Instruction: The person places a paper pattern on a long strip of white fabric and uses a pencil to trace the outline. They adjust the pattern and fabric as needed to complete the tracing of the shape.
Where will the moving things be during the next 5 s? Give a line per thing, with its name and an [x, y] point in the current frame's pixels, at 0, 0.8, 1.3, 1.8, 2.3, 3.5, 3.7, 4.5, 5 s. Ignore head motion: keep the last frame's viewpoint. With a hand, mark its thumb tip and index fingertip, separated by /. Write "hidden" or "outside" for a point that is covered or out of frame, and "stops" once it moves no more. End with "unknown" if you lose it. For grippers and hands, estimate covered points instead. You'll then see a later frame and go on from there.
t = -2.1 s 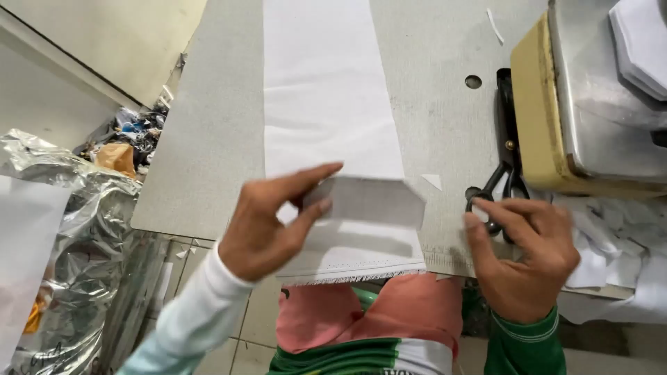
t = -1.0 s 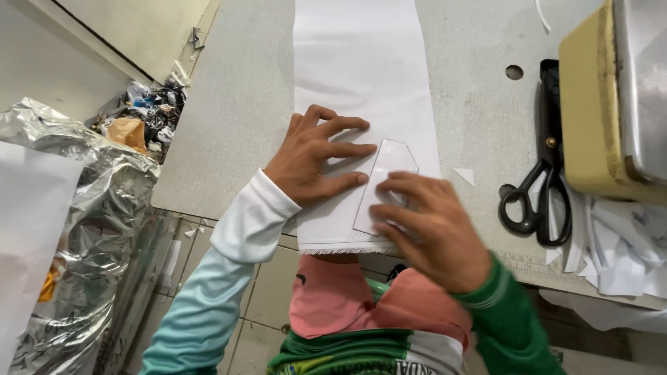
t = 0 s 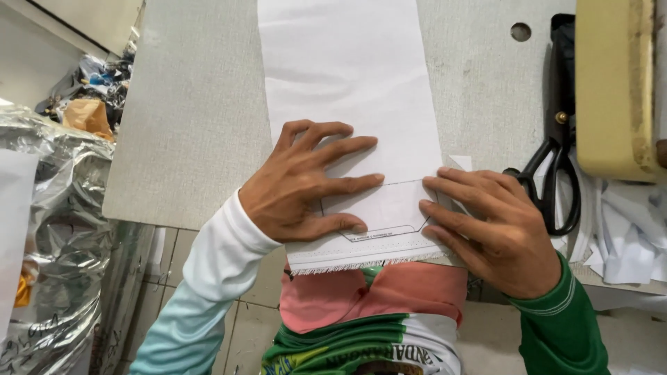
long white fabric strip: [352, 127] [351, 143] [345, 141] [353, 140] [356, 158] stops
left hand: [365, 231]/[381, 183] [348, 212]/[360, 190] [350, 206]/[361, 185] [354, 205]/[358, 193] [349, 233]/[352, 214] [345, 241]/[344, 228] [345, 242]/[343, 229] [344, 244]/[343, 231] [344, 245]/[342, 235]
right hand: [427, 229]/[424, 207] [425, 227]/[422, 216] [409, 222]/[409, 209] [414, 220]/[409, 202] [418, 217]/[415, 202] [412, 217]/[413, 205] stops

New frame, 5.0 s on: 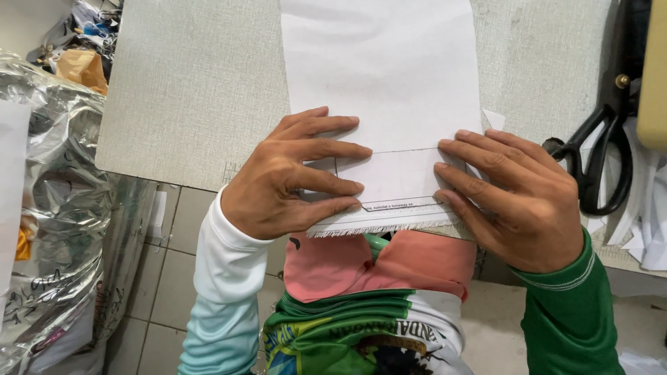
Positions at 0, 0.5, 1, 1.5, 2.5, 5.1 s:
paper pattern piece: [395, 179] [396, 180] [421, 183] [403, 186] stops
left hand: [360, 209]/[359, 198] [369, 210]/[355, 198] [370, 191]/[397, 175] [428, 237]/[433, 194] [449, 254]/[439, 185] [396, 216]/[436, 187]
right hand: [437, 188]/[439, 172] [436, 189]/[440, 174] [446, 195]/[451, 177] [443, 200]/[447, 184] [448, 198]/[446, 175] unknown

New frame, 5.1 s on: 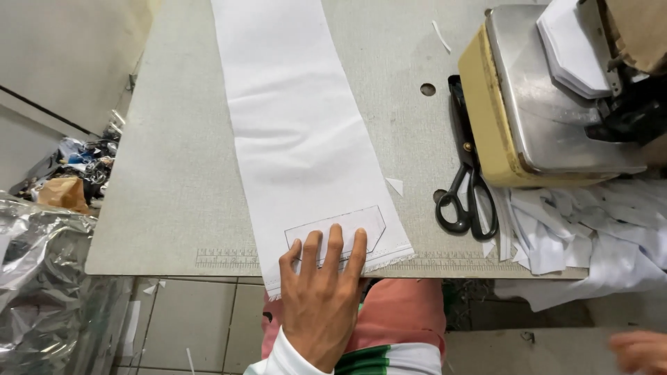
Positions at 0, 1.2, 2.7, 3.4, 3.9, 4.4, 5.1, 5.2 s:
paper pattern piece: [335, 234] [337, 229] [339, 229] [339, 230] [340, 226] stops
yellow pencil: hidden [400, 239] [405, 233] [408, 234] [519, 289] [446, 251] stops
left hand: [338, 259]/[359, 230] [326, 246]/[362, 222] [349, 239]/[368, 230] [345, 244]/[368, 236] [345, 235]/[366, 237] [343, 245]/[371, 234] [344, 249]/[383, 222] [345, 245]/[382, 221]

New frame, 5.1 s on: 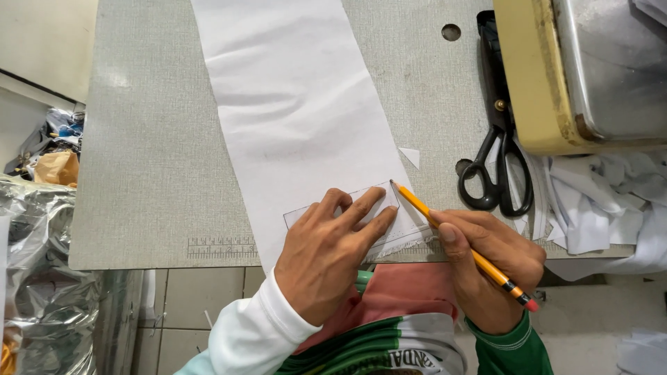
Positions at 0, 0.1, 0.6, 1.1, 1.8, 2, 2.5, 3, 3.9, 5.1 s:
yellow pencil: [462, 245] [462, 245] [458, 251] [473, 275] [457, 250] [468, 268] [510, 285] [524, 228] [506, 192] [514, 190]
left hand: [344, 241]/[389, 211] [345, 237]/[388, 209] [351, 228]/[387, 204] [350, 227]/[385, 203] [354, 227]/[386, 202] [354, 230]/[386, 203] [351, 229]/[386, 205] [349, 229]/[389, 203] [359, 225]/[388, 201] [356, 225]/[386, 203]
right hand: [446, 221]/[438, 217] [446, 221]/[437, 217] [440, 219]/[427, 217] [447, 237]/[435, 236] [439, 219]/[429, 217] [446, 232]/[437, 232] [475, 246]/[474, 240] [480, 216]/[473, 217] [447, 184]/[456, 201] [466, 168]/[469, 190]

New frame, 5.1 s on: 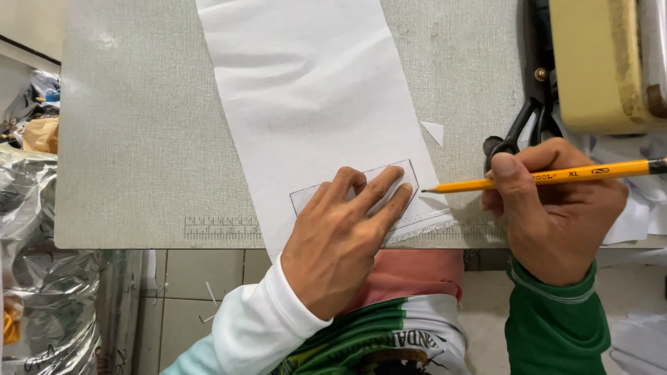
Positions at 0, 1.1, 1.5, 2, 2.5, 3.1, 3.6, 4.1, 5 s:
paper pattern piece: [355, 195] [356, 194] [358, 194] [357, 203] [350, 209] [350, 212] [354, 211] [351, 216] [348, 218]
yellow pencil: [552, 177] [552, 164] [577, 154] [447, 185] [438, 184] [437, 186] [504, 141] [395, 154] [397, 159]
left hand: [368, 210]/[403, 187] [371, 208]/[405, 186] [364, 210]/[406, 186] [367, 227]/[414, 192] [374, 224]/[388, 204] [428, 272]/[387, 207] [428, 276]/[388, 207] [393, 248]/[385, 208] [381, 249]/[382, 210]
right hand: [498, 150]/[498, 174] [487, 144]/[489, 169] [517, 131]/[514, 142] [415, 183]/[421, 184] [409, 175]/[416, 185] [404, 182]/[412, 190] [449, 133]/[428, 102] [344, 180]/[341, 170] [347, 182]/[348, 178]

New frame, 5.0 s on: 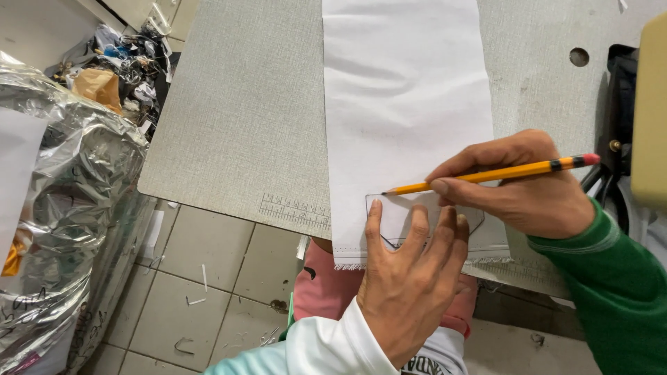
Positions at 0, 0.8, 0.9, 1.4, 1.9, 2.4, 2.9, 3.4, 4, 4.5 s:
yellow pencil: [490, 176] [577, 184] [560, 183] [475, 173] [589, 176] [586, 175] [595, 167] [617, 172] [621, 174] [501, 201]
left hand: [450, 254]/[460, 219] [444, 253]/[464, 217] [446, 255]/[463, 218] [446, 254]/[457, 220] [447, 253]/[463, 216] [457, 290]/[466, 216] [458, 290]/[466, 215] [461, 287]/[466, 214] [460, 291]/[466, 216] [472, 297]/[468, 220]
right hand: [435, 186]/[433, 184] [520, 188]/[510, 179] [491, 194]/[483, 182] [421, 187]/[419, 184] [523, 186]/[517, 186] [508, 189]/[505, 185] [515, 183]/[510, 174] [535, 180]/[532, 181] [543, 182]/[536, 180] [483, 202]/[460, 203]

